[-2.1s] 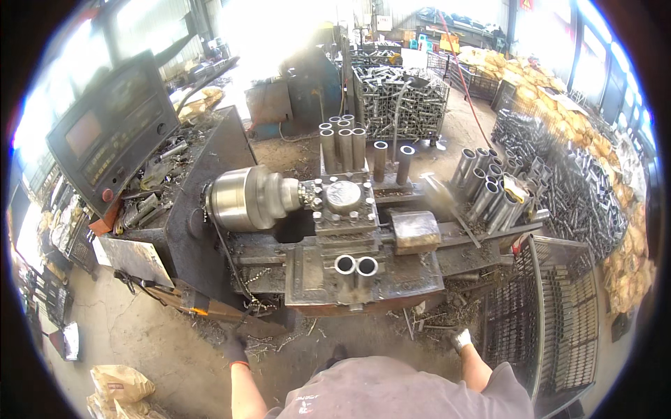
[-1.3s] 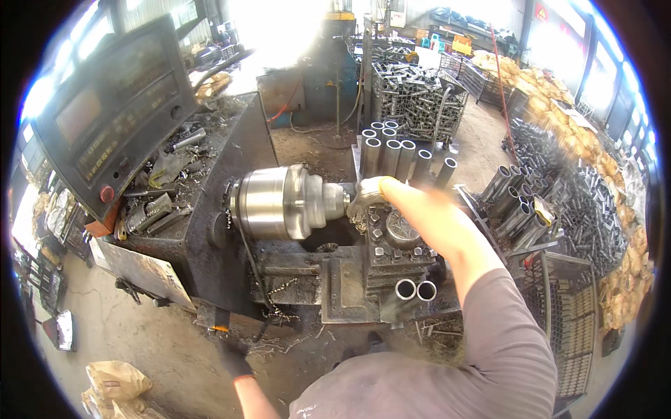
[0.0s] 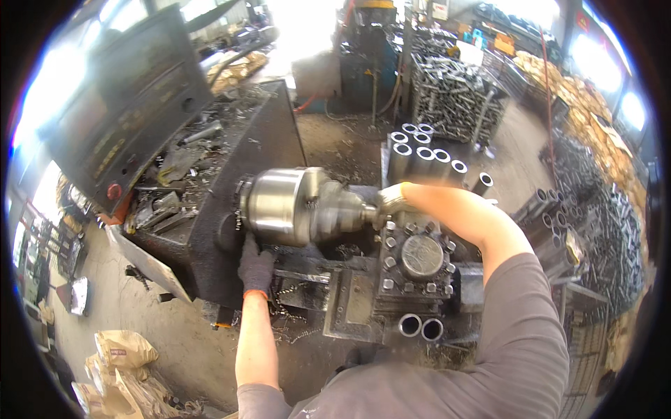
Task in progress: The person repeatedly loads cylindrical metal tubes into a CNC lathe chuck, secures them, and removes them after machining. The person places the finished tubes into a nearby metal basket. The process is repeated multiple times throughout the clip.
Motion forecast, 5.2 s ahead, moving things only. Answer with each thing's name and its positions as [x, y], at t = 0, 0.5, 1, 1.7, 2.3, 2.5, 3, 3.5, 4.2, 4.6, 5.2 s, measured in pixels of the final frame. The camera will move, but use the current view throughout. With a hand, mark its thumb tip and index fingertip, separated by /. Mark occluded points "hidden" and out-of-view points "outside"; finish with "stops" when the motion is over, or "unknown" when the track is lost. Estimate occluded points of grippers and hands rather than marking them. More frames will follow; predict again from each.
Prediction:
hollow steel tube: [371, 213] [446, 212] hidden hidden hidden hidden hidden hidden hidden hidden hidden
hollow steel tube: [404, 329] [404, 329] [395, 326] [400, 189] [402, 197] [403, 200] [403, 194] [396, 211] [372, 213] stops
left hand: [267, 250]/[249, 231] [259, 248]/[248, 227] [259, 248]/[247, 226] [267, 249]/[246, 233] [319, 257]/[315, 247] [326, 233]/[320, 223] [323, 235]/[316, 236] [334, 274]/[330, 265] [345, 228]/[330, 216] [304, 252]/[296, 249] [217, 334]/[233, 337]
right hand: [384, 224]/[381, 223] [446, 226]/[448, 218] [407, 335]/[410, 325] [424, 216]/[433, 192] [432, 214]/[421, 189] [417, 220]/[432, 201] [433, 206]/[435, 193] [419, 223]/[421, 210] [381, 226]/[385, 223] [378, 228]/[393, 219] [372, 231]/[377, 229]

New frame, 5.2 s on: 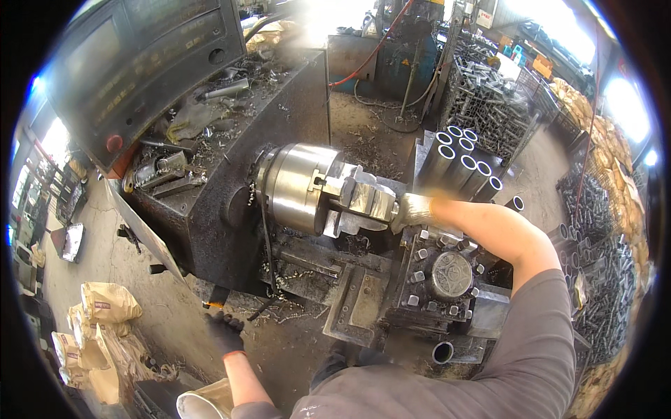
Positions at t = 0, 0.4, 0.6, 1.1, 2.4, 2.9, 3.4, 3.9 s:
hollow steel tube: hidden hidden hidden [535, 223] outside hidden hidden hidden
left hand: [207, 309]/[223, 315] [197, 299]/[204, 310] [201, 300]/[209, 304] [163, 132]/[144, 109] outside outside outside outside
right hand: [393, 231]/[399, 229] [397, 232]/[405, 229] [445, 235]/[447, 228] [520, 226]/[531, 213] outside outside unknown

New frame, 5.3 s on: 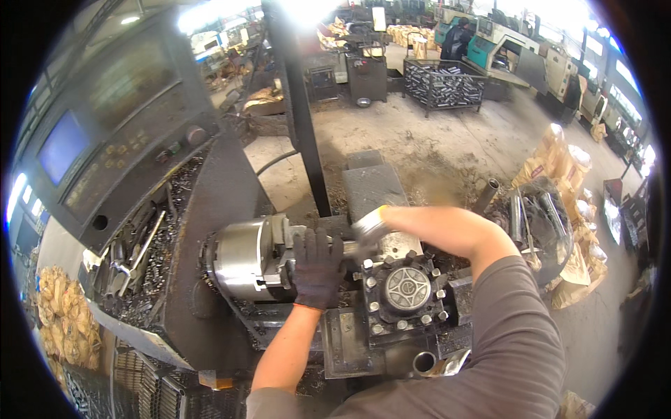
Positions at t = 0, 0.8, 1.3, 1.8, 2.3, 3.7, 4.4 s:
hollow steel tube: [413, 363] [413, 363] [413, 363] [401, 362] [367, 237] [334, 252] hidden
hollow steel tube: [351, 249] [513, 354] hidden hidden hidden hidden hidden
left hand: [341, 261]/[336, 237] [270, 275]/[253, 240] [266, 267]/[256, 220] [272, 247]/[263, 208] [241, 381]/[230, 376] [203, 204]/[174, 177] outside
right hand: [359, 254]/[367, 254] [507, 359]/[514, 356] [426, 238]/[429, 232] [422, 360]/[422, 357] [397, 237]/[398, 228] [421, 353]/[414, 342] [314, 404]/[311, 401]

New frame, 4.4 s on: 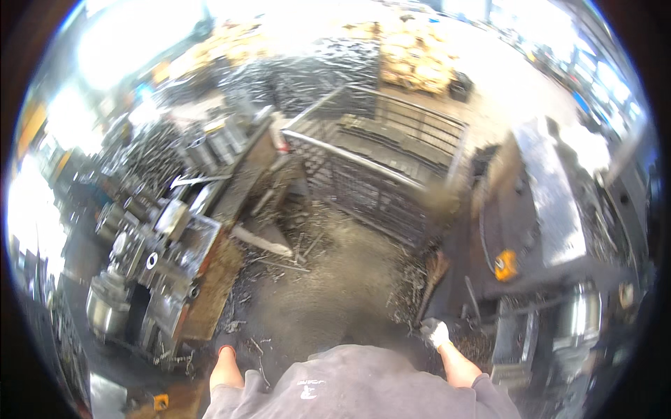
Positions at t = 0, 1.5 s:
left hand: [235, 329]/[231, 333] [194, 416]/outside
right hand: [421, 329]/[422, 327] [279, 222]/[280, 223]

